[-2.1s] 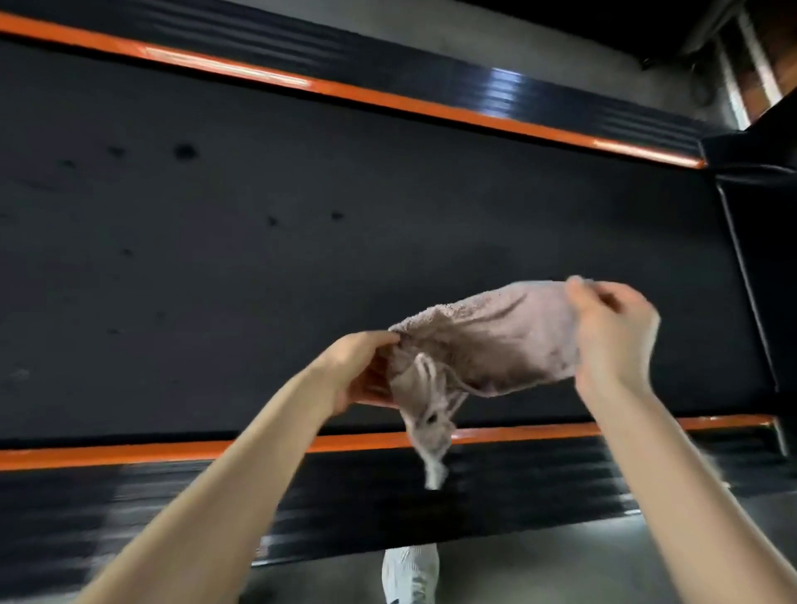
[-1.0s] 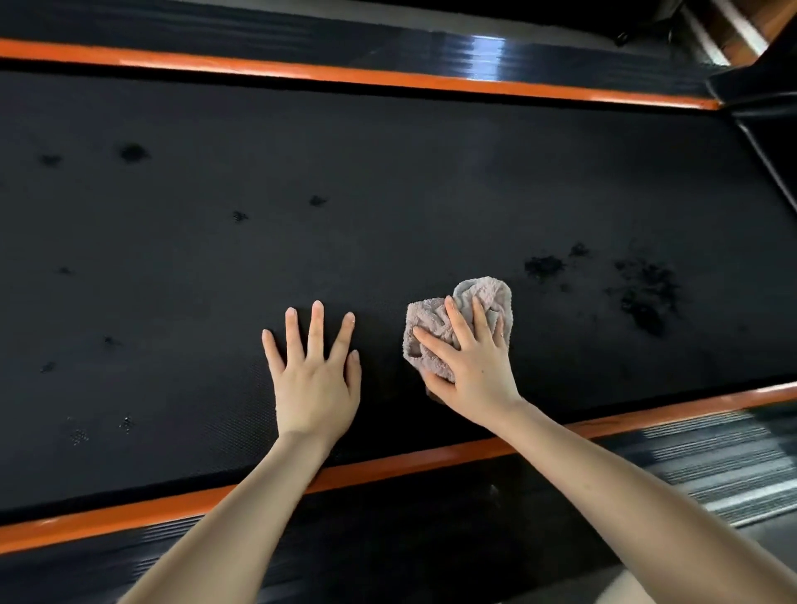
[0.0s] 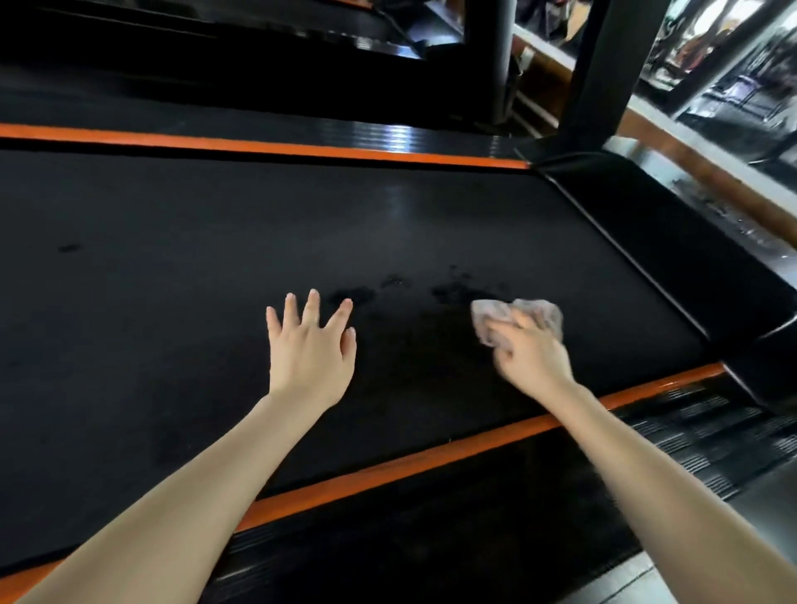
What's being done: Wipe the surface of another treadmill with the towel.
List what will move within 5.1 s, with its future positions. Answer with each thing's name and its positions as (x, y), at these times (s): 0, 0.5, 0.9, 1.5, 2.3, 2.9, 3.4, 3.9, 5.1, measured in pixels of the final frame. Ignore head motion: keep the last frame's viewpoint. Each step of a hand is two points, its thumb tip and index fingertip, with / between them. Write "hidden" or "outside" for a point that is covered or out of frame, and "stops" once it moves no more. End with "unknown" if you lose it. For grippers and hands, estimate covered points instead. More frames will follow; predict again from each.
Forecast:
grayish-pink towel: (517, 320) (572, 320) (537, 306) (605, 266) (568, 223) (552, 211) (511, 179) (526, 178) (632, 287)
left hand: (349, 326)/(345, 292) (439, 289)/(425, 263) (434, 292)/(416, 278) (463, 255)/(447, 239) (454, 252)/(451, 234) (435, 220)/(425, 203) (438, 217)/(425, 201) (442, 217)/(425, 203) (434, 221)/(423, 205)
right hand: (504, 347)/(486, 329) (576, 344)/(547, 321) (524, 331)/(507, 328) (583, 275)/(575, 264) (548, 235)/(533, 233) (540, 216)/(530, 222) (501, 187)/(489, 177) (522, 178)/(511, 170) (625, 297)/(616, 283)

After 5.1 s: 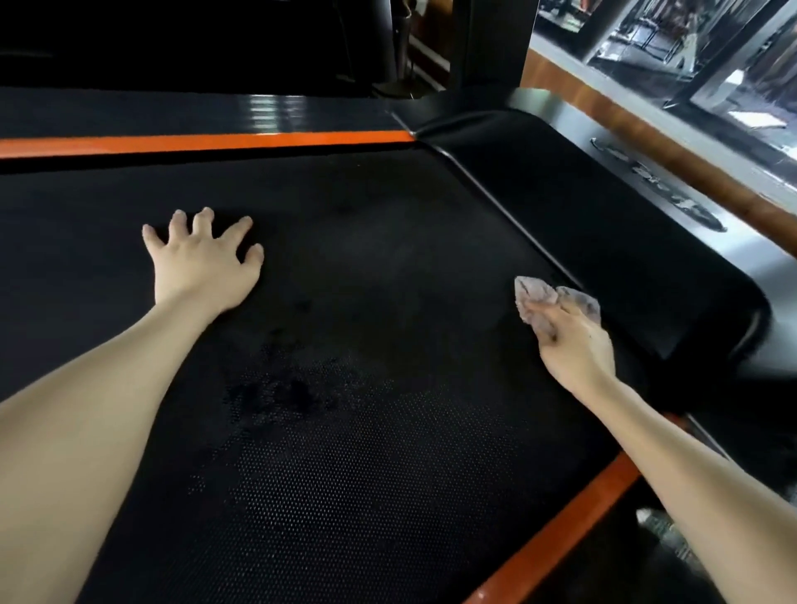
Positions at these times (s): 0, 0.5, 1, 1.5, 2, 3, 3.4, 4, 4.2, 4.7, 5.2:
grayish-pink towel: (554, 305) (498, 359) (612, 353) (523, 296) (531, 293) (401, 219) (365, 203) (426, 208) (426, 205) (319, 164) (236, 173)
left hand: (256, 245)/(243, 218) (248, 387)/(232, 333) (247, 389)/(230, 333) (251, 388)/(233, 332) (247, 381)/(236, 332) (189, 293)/(182, 254) (186, 289)/(181, 256) (181, 282)/(174, 245) (174, 258)/(166, 225) stops
right hand: (546, 321)/(533, 299) (473, 383)/(452, 366) (576, 368)/(563, 348) (495, 303)/(484, 291) (520, 306)/(501, 301) (380, 239)/(364, 233) (346, 218)/(338, 212) (419, 225)/(407, 226) (420, 214)/(408, 223) (286, 172)/(282, 172) (209, 182)/(198, 161)

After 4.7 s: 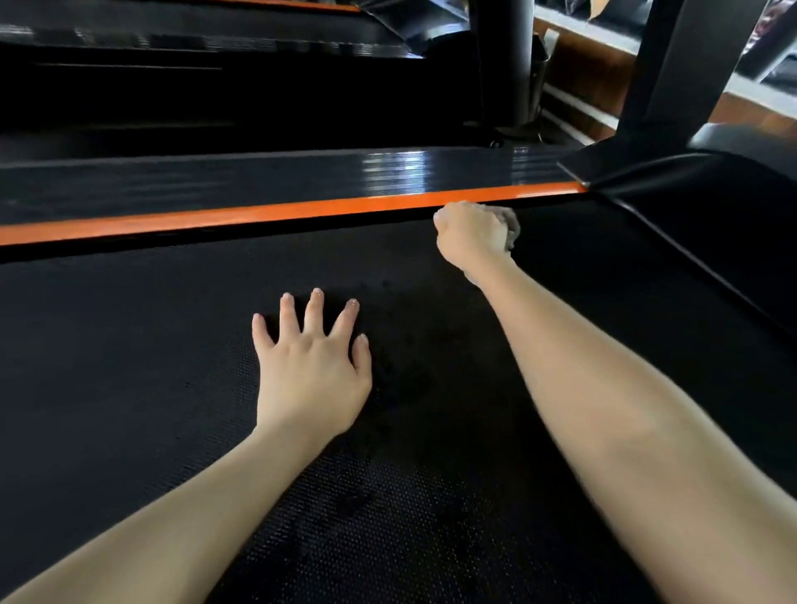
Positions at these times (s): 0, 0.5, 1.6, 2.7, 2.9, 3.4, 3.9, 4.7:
grayish-pink towel: (491, 225) (411, 237) outside outside (468, 578) (437, 431) (485, 389) (345, 347)
left hand: (361, 336)/(349, 294) (360, 332)/(350, 292) outside/(210, 565) outside/(131, 559) (80, 586)/(95, 488) outside/(104, 503) outside/(107, 511) (172, 381)/(181, 332)
right hand: (456, 233)/(448, 233) (386, 246)/(376, 225) outside outside outside (423, 460)/(396, 467) (457, 405)/(421, 389) (340, 387)/(314, 374)

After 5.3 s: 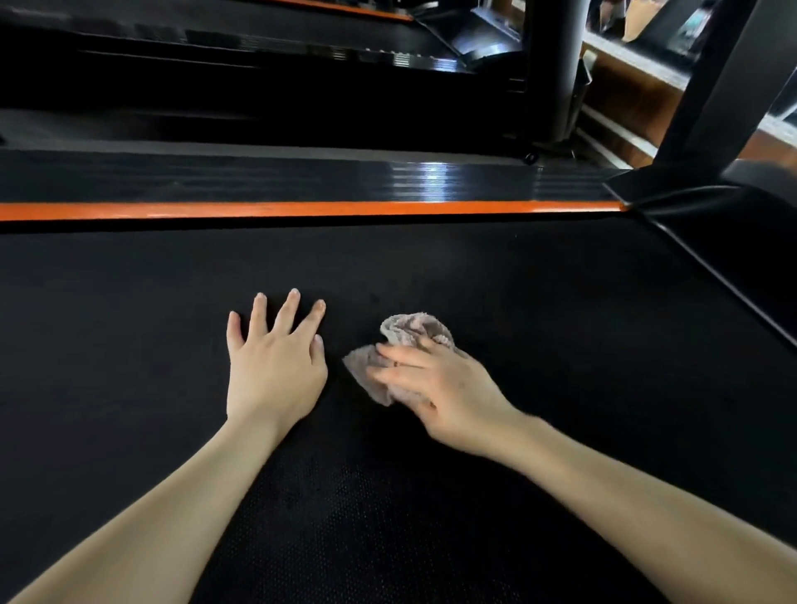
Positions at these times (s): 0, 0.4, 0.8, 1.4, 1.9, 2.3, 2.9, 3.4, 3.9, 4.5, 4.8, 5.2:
grayish-pink towel: (398, 356) (365, 256) (541, 245) (534, 234) (443, 488) (447, 475) outside outside (235, 586) outside outside outside
left hand: (315, 332)/(317, 295) (318, 330)/(319, 293) (328, 329)/(320, 291) (333, 333)/(322, 297) (326, 332)/(323, 297) (282, 446)/(292, 379) outside/(97, 582) outside/(86, 591) outside/(67, 595) outside/(47, 589) outside/(44, 590) outside/(54, 586)
right hand: (395, 390)/(367, 378) (355, 272)/(332, 240) (521, 253)/(510, 253) (520, 248)/(507, 228) (446, 556)/(406, 528) (444, 537)/(411, 507) outside outside outside outside (430, 532)/(432, 465) outside/(242, 587)

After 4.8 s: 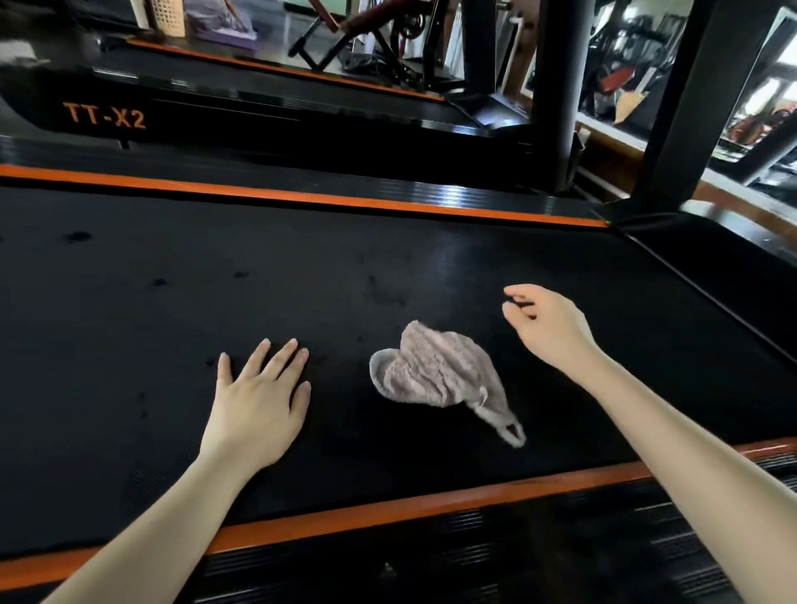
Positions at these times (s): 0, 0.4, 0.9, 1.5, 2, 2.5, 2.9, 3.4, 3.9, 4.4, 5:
grayish-pink towel: (441, 371) (420, 365) (436, 272) (404, 283) (478, 284) (419, 248) (452, 236) (462, 230) (403, 235) (450, 305) (435, 337)
left hand: (307, 374)/(302, 343) (308, 366)/(304, 344) (309, 305)/(304, 280) (310, 302)/(302, 286) (309, 298)/(302, 279) (330, 268)/(319, 252) (330, 271)/(317, 264) (332, 266)/(320, 254) (325, 267)/(317, 253) (326, 272)/(317, 255) (237, 377)/(232, 349)
right hand: (498, 305)/(495, 290) (401, 390)/(390, 362) (428, 268)/(429, 267) (383, 280)/(377, 292) (466, 282)/(457, 277) (390, 235)/(386, 235) (438, 228)/(442, 225) (451, 222)/(443, 224) (387, 229)/(374, 225) (428, 318)/(411, 322) (415, 353)/(403, 348)

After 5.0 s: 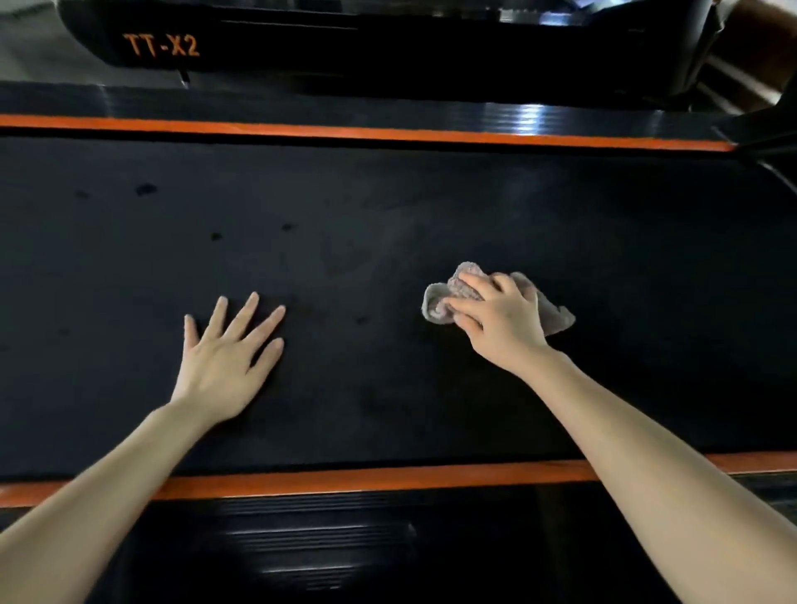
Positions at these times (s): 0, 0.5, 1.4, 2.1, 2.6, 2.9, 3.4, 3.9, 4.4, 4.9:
grayish-pink towel: (483, 298) (531, 349) (384, 403) (280, 374) (320, 312) (380, 239) (399, 222) (412, 189) (373, 177) (330, 166)
left hand: (282, 338)/(281, 306) (276, 339)/(281, 305) (246, 309)/(260, 278) (253, 294)/(264, 263) (246, 276)/(251, 260) (247, 278)/(252, 268) (244, 276)/(252, 268) (263, 219)/(266, 196) (255, 215)/(257, 199) (255, 215)/(256, 202)
right hand: (459, 315)/(448, 308) (509, 373)/(494, 363) (359, 413)/(357, 399) (249, 385)/(238, 383) (293, 318)/(286, 319) (375, 244)/(360, 238) (406, 233)/(388, 223) (408, 189)/(402, 183) (368, 181)/(352, 182) (326, 161)/(307, 163)

